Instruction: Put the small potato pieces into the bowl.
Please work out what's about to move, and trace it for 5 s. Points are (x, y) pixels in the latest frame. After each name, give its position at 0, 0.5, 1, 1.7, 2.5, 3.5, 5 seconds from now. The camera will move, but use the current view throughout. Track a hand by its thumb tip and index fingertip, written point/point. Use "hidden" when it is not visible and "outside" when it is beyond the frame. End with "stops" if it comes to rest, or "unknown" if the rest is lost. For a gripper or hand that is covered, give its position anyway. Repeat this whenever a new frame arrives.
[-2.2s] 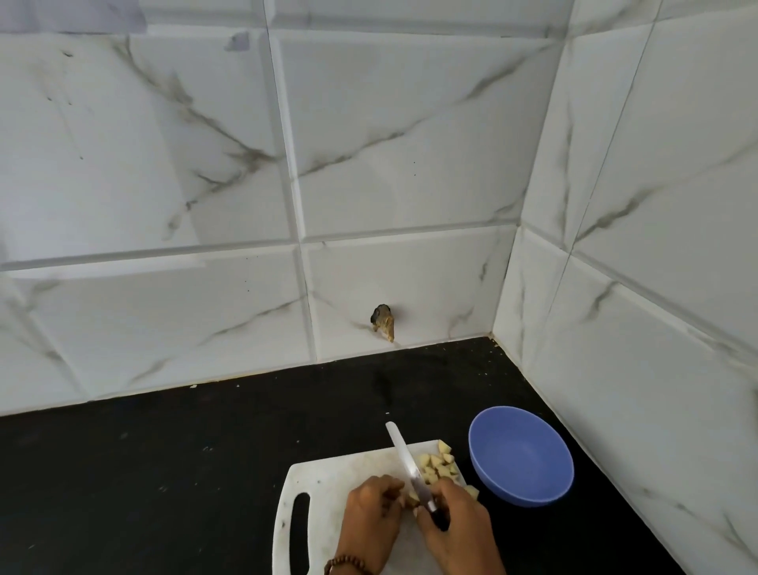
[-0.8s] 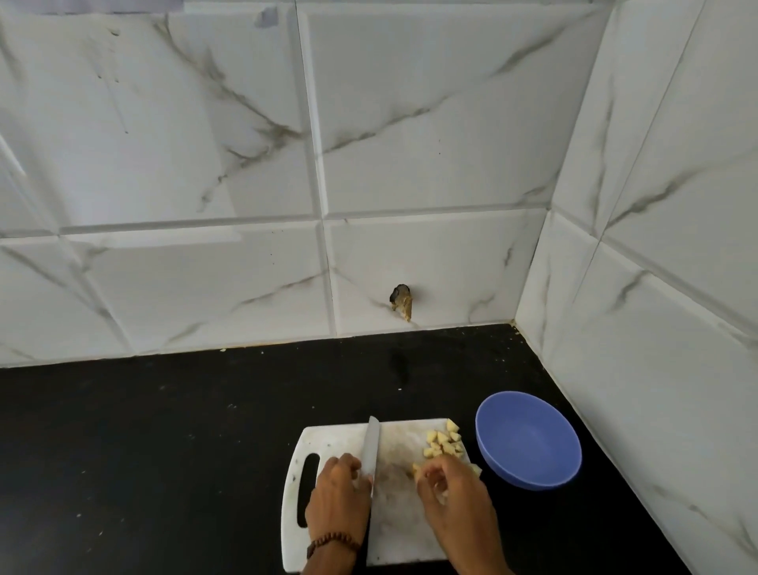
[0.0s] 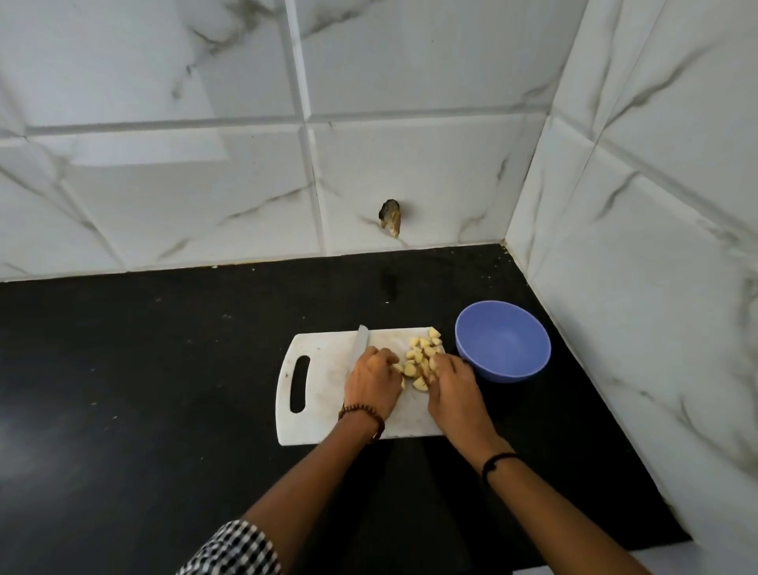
pile of diced potato pieces: (422, 360) (420, 346) (418, 343) (415, 360) (415, 351) (430, 326) (500, 353)
left hand: (394, 362)/(398, 356) (395, 356)/(396, 341) (405, 342)/(403, 329) (411, 338)/(412, 329) (403, 331)/(410, 332) (421, 302)/(433, 304) (418, 303)/(428, 298)
right hand: (431, 377)/(435, 350) (412, 360)/(429, 327) (413, 341)/(418, 322) (419, 342)/(410, 332) (418, 332)/(410, 329) (436, 307)/(423, 308) (433, 295)/(427, 304)

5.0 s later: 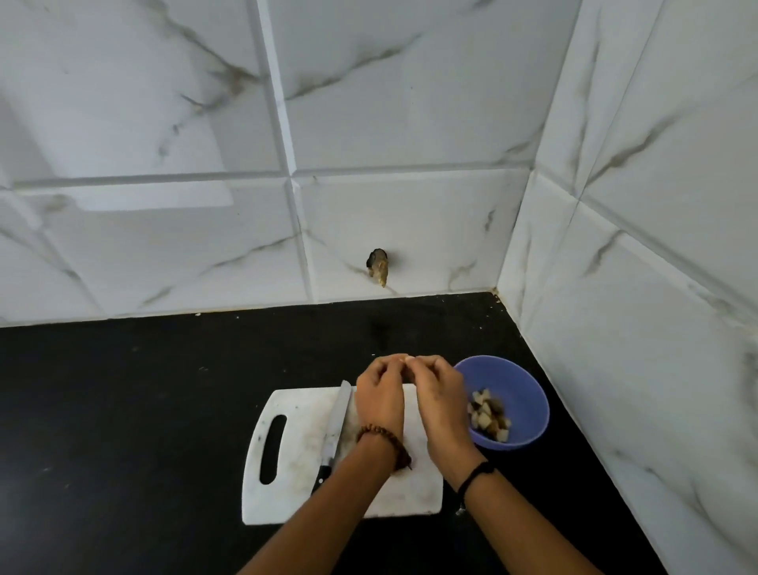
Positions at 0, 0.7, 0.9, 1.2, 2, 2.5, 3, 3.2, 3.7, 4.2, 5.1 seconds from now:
black-handled kitchen knife: (330, 445) (330, 445) (330, 445) (330, 445) (330, 445) (330, 445) (330, 445) (330, 445) (330, 445) (280, 473) (311, 486)
left hand: (397, 363)/(408, 357) (357, 412)/(373, 406) (339, 407)/(361, 401) (333, 404)/(354, 399) (376, 409)/(388, 406) (434, 365)/(446, 358) (481, 380)/(485, 367) (478, 371)/(488, 363) (405, 368)/(410, 352) (312, 439)/(302, 414) (346, 472)/(349, 437)
right hand: (413, 354)/(407, 363) (372, 442)/(360, 423) (375, 439)/(377, 408) (348, 469)/(358, 421) (394, 407)/(394, 429) (455, 385)/(454, 359) (490, 372)/(483, 387) (486, 364)/(476, 380) (416, 359)/(415, 372) (318, 431)/(335, 420) (379, 455)/(387, 439)

